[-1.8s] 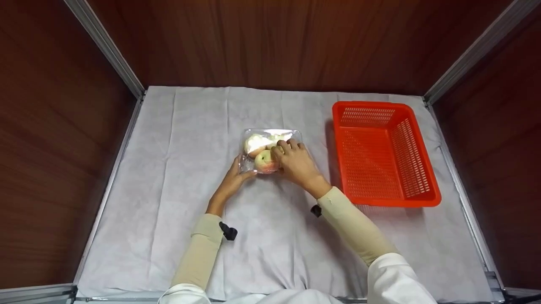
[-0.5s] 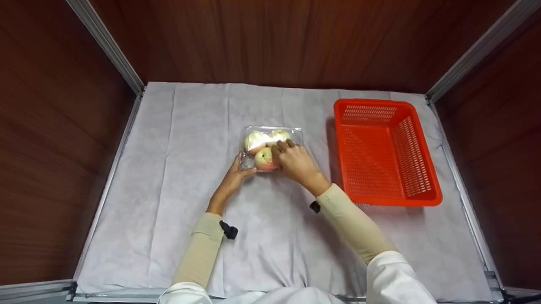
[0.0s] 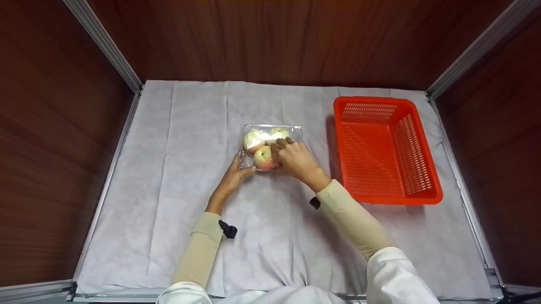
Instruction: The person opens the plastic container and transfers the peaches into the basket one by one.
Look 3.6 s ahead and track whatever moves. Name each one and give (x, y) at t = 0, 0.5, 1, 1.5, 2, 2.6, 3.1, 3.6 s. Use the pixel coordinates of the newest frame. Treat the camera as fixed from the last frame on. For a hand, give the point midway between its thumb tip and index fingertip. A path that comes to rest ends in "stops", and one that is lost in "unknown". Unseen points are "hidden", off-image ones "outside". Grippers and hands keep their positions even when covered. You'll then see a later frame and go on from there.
right hand: (277, 156) (278, 156) (278, 157) (277, 158) (278, 149) (278, 140) (278, 136) (280, 131)

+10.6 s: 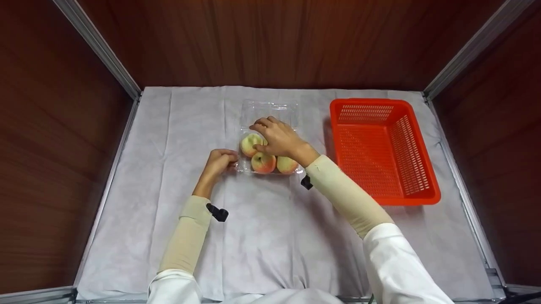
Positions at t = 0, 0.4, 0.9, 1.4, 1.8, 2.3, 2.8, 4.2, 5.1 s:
right hand: (256, 135) (256, 136) (253, 141) stops

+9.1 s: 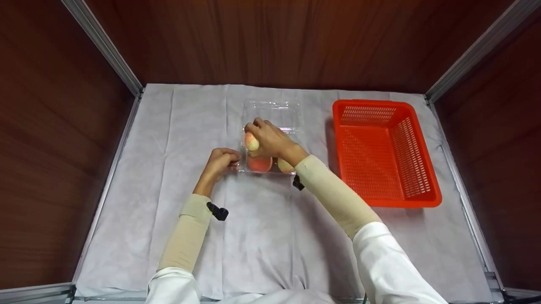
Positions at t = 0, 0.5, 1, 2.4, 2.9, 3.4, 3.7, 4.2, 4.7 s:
yellow-pink peach: (254, 140) (256, 138) (257, 137) (263, 133) (264, 132) (266, 131) (269, 129) (271, 128) (275, 125)
right hand: (252, 141) (254, 138) (253, 137) (260, 133) (262, 132) (265, 131) (267, 130) (269, 127) (274, 125)

